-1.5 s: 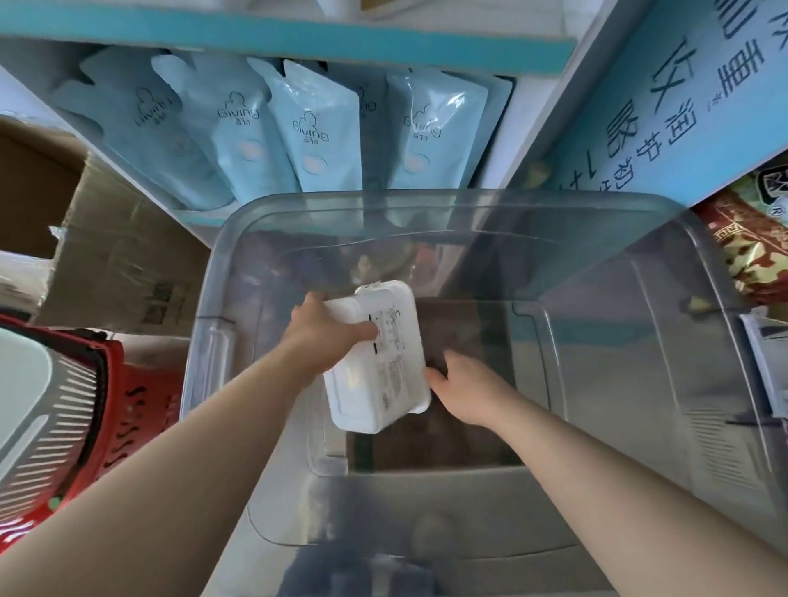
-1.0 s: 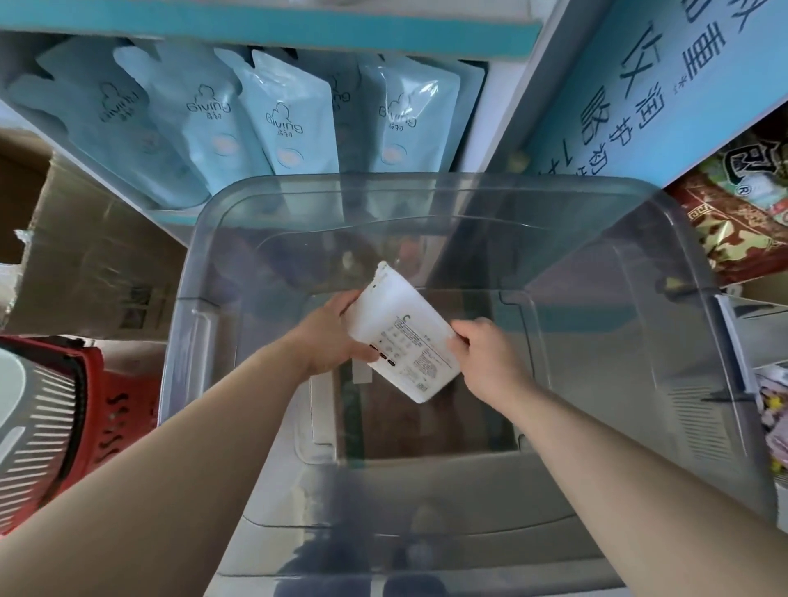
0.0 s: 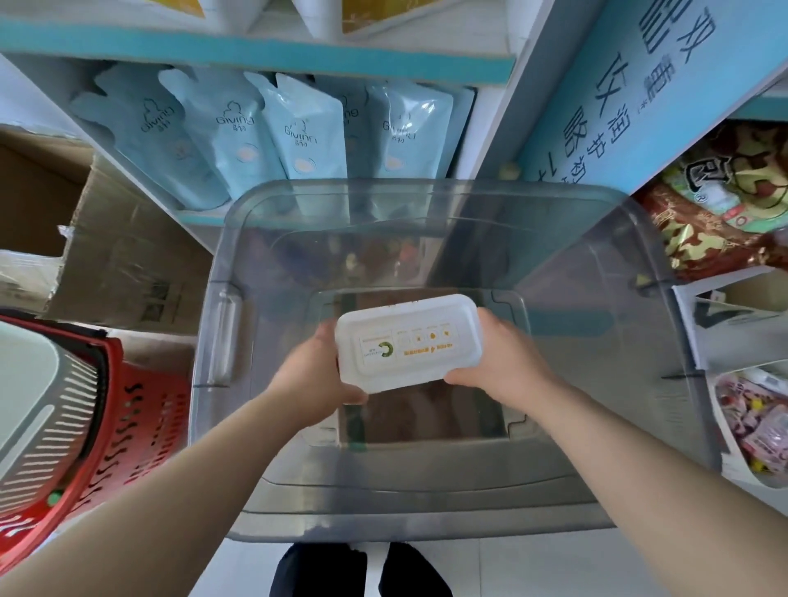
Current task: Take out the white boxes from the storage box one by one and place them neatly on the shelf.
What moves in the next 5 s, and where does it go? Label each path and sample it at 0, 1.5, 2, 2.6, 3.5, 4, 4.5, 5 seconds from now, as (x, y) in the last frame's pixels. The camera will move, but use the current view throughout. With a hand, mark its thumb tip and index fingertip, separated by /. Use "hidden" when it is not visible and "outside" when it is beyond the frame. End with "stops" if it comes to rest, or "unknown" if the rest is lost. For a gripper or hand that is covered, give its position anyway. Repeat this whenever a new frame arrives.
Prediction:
white lidded box with yellow label: (409, 342) outside outside outside stops
left hand: (367, 402)/(350, 332) outside outside outside unknown
right hand: (441, 377)/(445, 331) outside outside outside unknown

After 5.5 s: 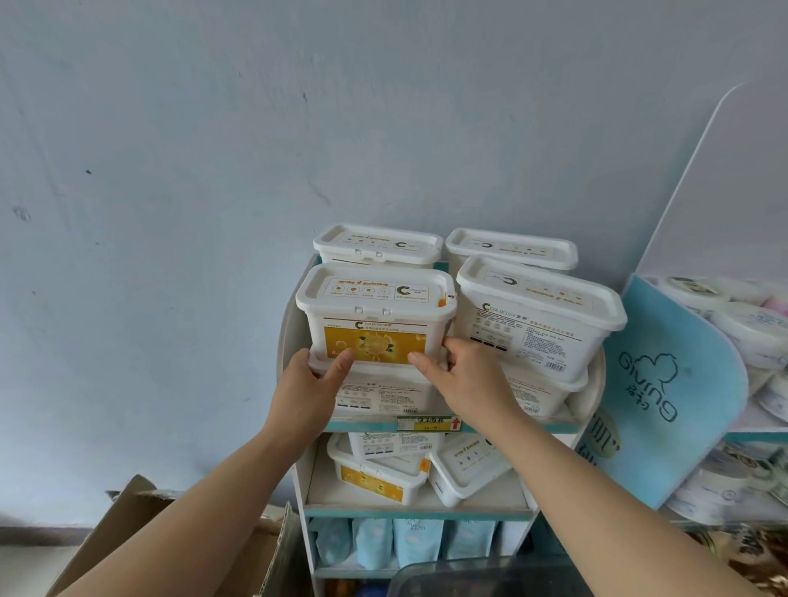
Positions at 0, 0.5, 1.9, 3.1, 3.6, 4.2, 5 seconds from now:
white lidded box with yellow label: (376, 314) (360, 319) (424, 326) stops
white lidded box with yellow label: (536, 319) (536, 319) (522, 322) (535, 323) (542, 336) (519, 355) (561, 274)
left hand: (348, 348)/(342, 355) (314, 314)/(323, 320) (491, 311)/(458, 308) (527, 314)/(489, 327) (562, 313)/(528, 313) (478, 340)/(496, 354) (538, 277)/(514, 245)
right hand: (411, 352)/(425, 364) (414, 329)/(419, 342) (595, 323)/(567, 321) (612, 288)/(573, 286) (636, 313)/(603, 316) (576, 305)/(554, 293) (626, 267)/(623, 256)

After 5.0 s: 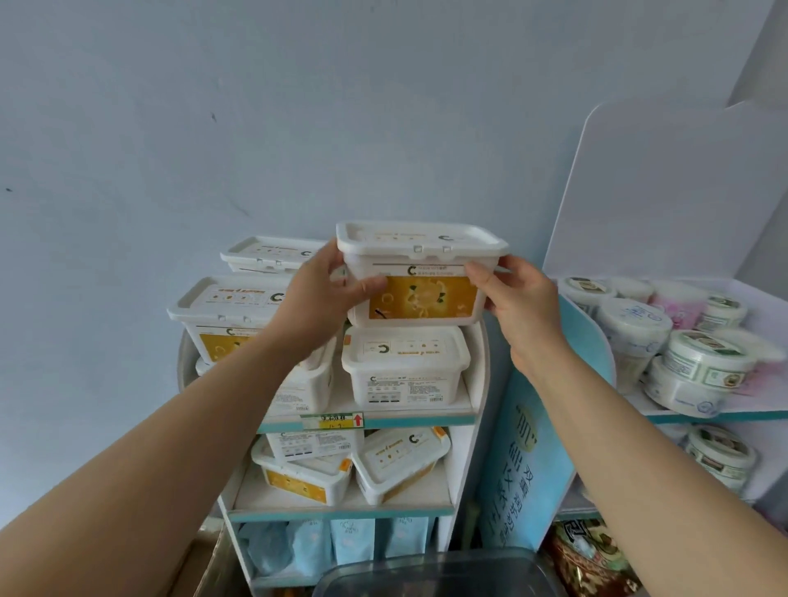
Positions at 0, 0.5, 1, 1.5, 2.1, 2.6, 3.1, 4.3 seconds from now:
white lidded box with yellow label: (419, 273) (398, 198) (408, 219) stops
left hand: (386, 276)/(374, 248) (361, 202)/(351, 180) (376, 221)/(358, 199) (371, 229)/(335, 201) (374, 365)/(354, 349) (372, 353)/(373, 352) (372, 363)/(381, 371) (376, 362)/(348, 338)
right hand: (471, 265)/(477, 255) (447, 189)/(445, 177) (447, 222)/(452, 204) (446, 234)/(465, 220) (425, 360)/(440, 362) (424, 333)/(450, 317) (455, 352)/(455, 366) (447, 332)/(457, 326)

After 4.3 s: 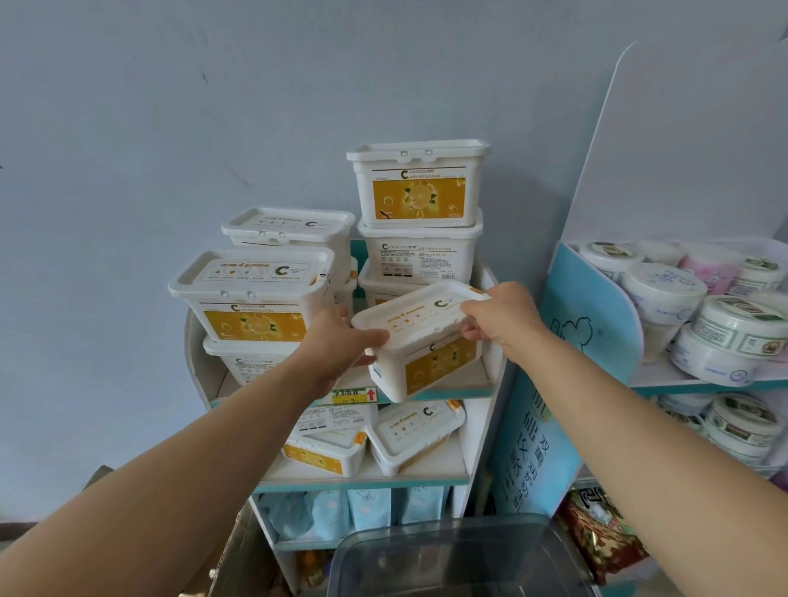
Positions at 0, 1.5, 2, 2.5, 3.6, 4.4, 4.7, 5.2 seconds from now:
white lidded box with yellow label: (419, 185) (418, 184) (428, 172) (428, 288) stops
white lidded box with yellow label: (425, 338) (423, 361) stops
white lidded box with yellow label: (420, 255) (420, 255) (420, 255) (420, 255) (424, 223) (432, 183) (438, 187) (435, 191)
left hand: (389, 338)/(359, 313) (385, 194)/(355, 173) (389, 173)/(361, 163) (392, 294)/(363, 289) (372, 229)/(357, 220) (393, 163)/(388, 172) (433, 164)/(421, 169) (409, 154)/(416, 161)
right hand: (463, 305)/(473, 298) (461, 172)/(489, 129) (478, 165)/(510, 116) (474, 288)/(486, 247) (483, 210)/(496, 226) (491, 153)/(494, 161) (485, 150)/(485, 161) (481, 134)/(480, 137)

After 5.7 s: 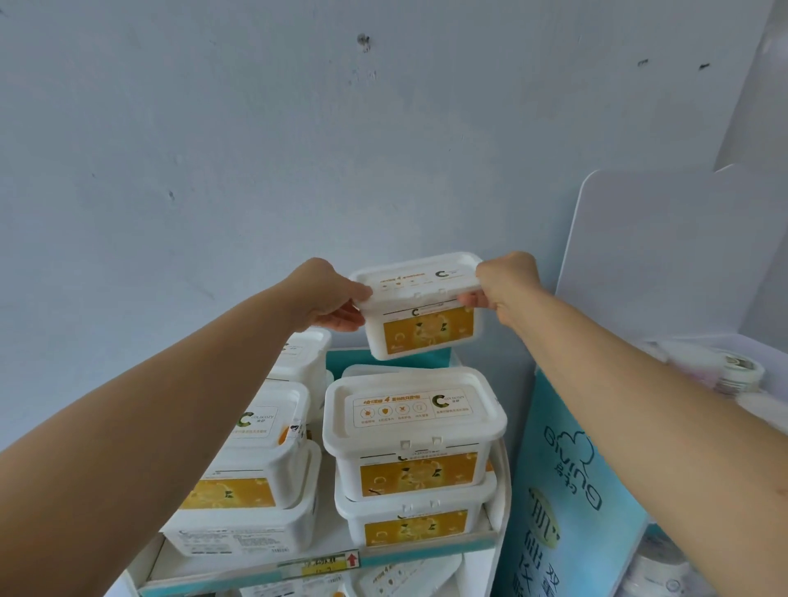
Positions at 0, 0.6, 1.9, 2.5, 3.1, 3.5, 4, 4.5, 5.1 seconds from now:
white lidded box with yellow label: (249, 455) (249, 455) (249, 455) (215, 457) (211, 456) (180, 428) outside outside outside
white lidded box with yellow label: (421, 305) (404, 344) stops
white lidded box with yellow label: (240, 532) (240, 532) (240, 532) (240, 532) (240, 532) (240, 532) (243, 499) (232, 513) (241, 531)
left hand: (371, 296)/(358, 307) (348, 328)/(339, 335) (359, 326)/(344, 332) (202, 473)/(177, 405) (133, 438)/(132, 451) (76, 421)/(102, 422) outside outside outside
right hand: (481, 279)/(478, 278) (466, 337)/(467, 335) (456, 321)/(461, 334) (242, 466)/(286, 400) (252, 457)/(265, 439) (247, 435)/(262, 413) (252, 549)/(258, 486) (245, 493)/(247, 476) (269, 554)/(250, 511)

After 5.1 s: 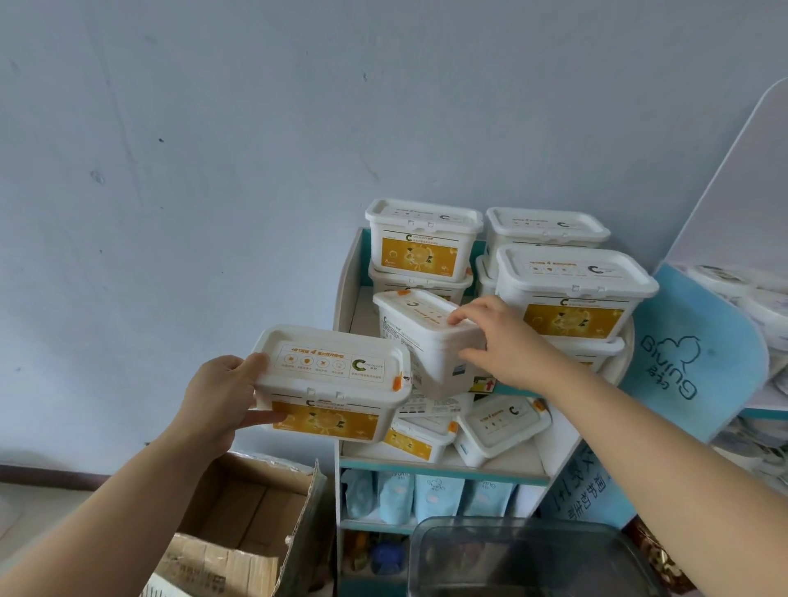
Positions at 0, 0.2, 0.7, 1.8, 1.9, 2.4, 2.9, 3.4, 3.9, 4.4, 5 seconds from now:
white lidded box with yellow label: (330, 384) (318, 385) (276, 391) (272, 373) (272, 372) (306, 345) (411, 274) (416, 279) (419, 283) (418, 287) (415, 291)
white lidded box with yellow label: (430, 338) (427, 336) (394, 336) (414, 328) (414, 327) (416, 340) stops
left hand: (265, 359)/(270, 376) (253, 357)/(255, 376) (203, 365)/(205, 386) (199, 354)/(207, 369) (200, 353)/(207, 369) (231, 322)/(241, 336) (350, 248)/(354, 259) (360, 247)/(359, 264) (363, 234)/(348, 252) (356, 242)/(351, 255) (401, 232)/(378, 222)
right hand: (460, 349)/(445, 321) (442, 346)/(456, 331) (424, 340)/(403, 316) (409, 334)/(413, 322) (409, 334)/(412, 321) (420, 300)/(415, 299) (461, 280)/(467, 233) (465, 284)/(480, 276) (452, 257)/(468, 235) (446, 261)/(465, 248) (456, 220)/(471, 212)

